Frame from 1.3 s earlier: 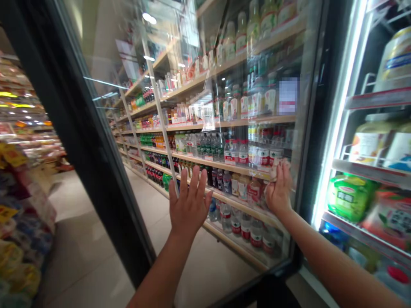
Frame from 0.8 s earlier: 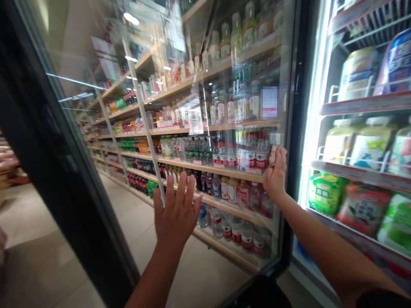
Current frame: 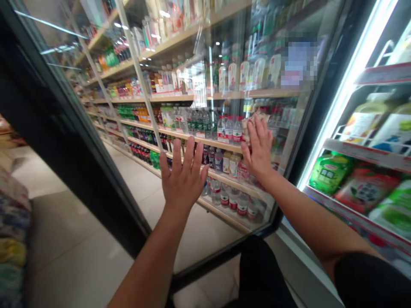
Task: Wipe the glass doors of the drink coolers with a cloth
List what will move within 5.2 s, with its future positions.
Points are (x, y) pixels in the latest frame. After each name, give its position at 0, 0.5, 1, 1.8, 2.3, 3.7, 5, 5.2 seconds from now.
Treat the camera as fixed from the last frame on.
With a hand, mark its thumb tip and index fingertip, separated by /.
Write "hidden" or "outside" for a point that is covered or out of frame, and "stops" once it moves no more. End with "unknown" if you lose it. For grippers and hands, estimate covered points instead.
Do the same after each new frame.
small beige cloth: (254, 125) (227, 100) (186, 107) (200, 98) (228, 104) (298, 78) (181, 55) (165, 79)
left hand: (207, 167)/(202, 144) (208, 167)/(202, 144) (205, 167)/(198, 144) (206, 166)/(202, 143) (208, 166)/(200, 142) (206, 167)/(200, 145) (190, 174)/(177, 153) (189, 175)/(177, 154)
right hand: (246, 139)/(251, 115) (226, 126)/(213, 103) (191, 133)/(171, 111) (208, 123)/(189, 101) (230, 121)/(219, 99) (294, 89)/(300, 69) (200, 88)/(167, 70) (188, 108)/(154, 106)

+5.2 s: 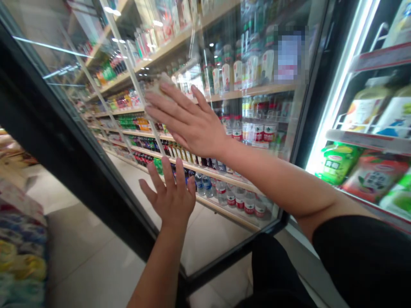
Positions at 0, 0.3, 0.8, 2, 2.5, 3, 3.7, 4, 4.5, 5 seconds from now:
small beige cloth: (161, 92) (161, 88) (202, 110) (288, 137) (278, 144) (243, 147) (203, 129) (202, 131) (244, 132) (276, 117)
left hand: (193, 179)/(180, 161) (192, 179)/(178, 161) (193, 180)/(179, 162) (193, 154)/(175, 127) (191, 155)/(176, 129) (189, 155)/(175, 131) (192, 156)/(177, 133) stops
right hand: (184, 117)/(152, 118) (185, 124)/(171, 130) (212, 130)/(189, 118) (282, 142)/(286, 125) (271, 152)/(276, 135) (243, 161)/(237, 146) (203, 147)/(189, 128) (201, 152)/(186, 133) (244, 144)/(239, 124) (273, 130)/(276, 110)

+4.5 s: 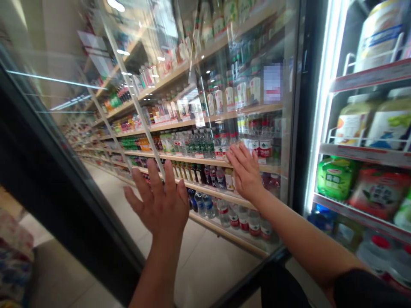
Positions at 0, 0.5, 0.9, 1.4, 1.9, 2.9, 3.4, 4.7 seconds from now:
small beige cloth: (236, 154) (267, 136) (285, 164) (282, 177) (252, 183) (200, 220) (203, 215) (273, 172)
left hand: (183, 182)/(167, 162) (183, 183)/(167, 162) (183, 183)/(168, 163) (184, 183)/(168, 163) (182, 184)/(168, 164) (178, 189)/(169, 167) (178, 190)/(168, 168) (178, 193)/(168, 172)
right hand: (238, 164)/(230, 147) (266, 148)/(266, 130) (283, 168)/(286, 154) (277, 182)/(285, 168) (250, 198)/(248, 185) (205, 231)/(190, 228) (210, 226)/(194, 222) (270, 181)/(273, 166)

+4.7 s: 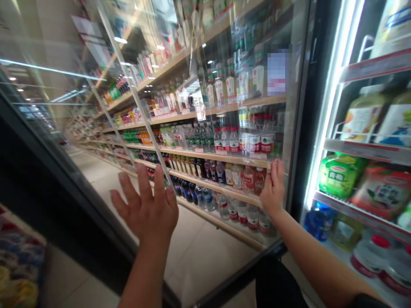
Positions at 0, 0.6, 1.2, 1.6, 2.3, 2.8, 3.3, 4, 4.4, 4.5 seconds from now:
small beige cloth: (273, 169) (268, 155) (211, 164) (171, 148) (168, 128) (228, 127) (260, 127) (274, 91) (217, 103) (204, 114)
right hand: (269, 179)/(272, 164) (267, 162)/(267, 144) (217, 180)/(200, 169) (182, 173)/(159, 155) (178, 147)/(155, 121) (233, 147)/(226, 121) (260, 142)/(263, 117) (272, 105)/(274, 82) (224, 127)/(211, 99) (215, 136)/(198, 109)

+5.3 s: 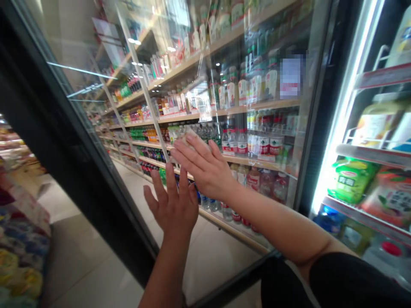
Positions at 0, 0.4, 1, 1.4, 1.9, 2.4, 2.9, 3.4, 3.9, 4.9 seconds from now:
small beige cloth: (185, 145) (207, 167) (250, 156) (278, 152) (295, 168) (290, 195) (257, 194) (212, 226) (206, 200) (190, 222)
right hand: (189, 168)/(172, 151) (212, 185)/(196, 172) (251, 171)/(247, 152) (274, 163)/(278, 144) (290, 171)/(297, 156) (284, 196)/(293, 184) (257, 211)/(253, 198) (218, 243)/(203, 239) (213, 221)/(213, 204) (239, 184)/(244, 167)

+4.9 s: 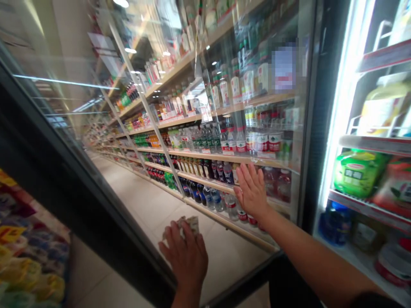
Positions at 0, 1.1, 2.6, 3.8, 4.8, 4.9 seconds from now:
small beige cloth: (186, 228) (189, 165) (175, 160) (186, 215) (214, 225) (216, 224)
left hand: (196, 230)/(184, 221) (202, 180)/(207, 159) (197, 176)/(201, 153) (195, 237)/(201, 216) (217, 238)/(217, 227) (217, 245)/(219, 228)
right hand: (236, 186)/(238, 170) (235, 187)/(234, 170) (236, 187)/(234, 171) (240, 189)/(241, 173) (230, 246)/(216, 233) (225, 249)/(213, 234)

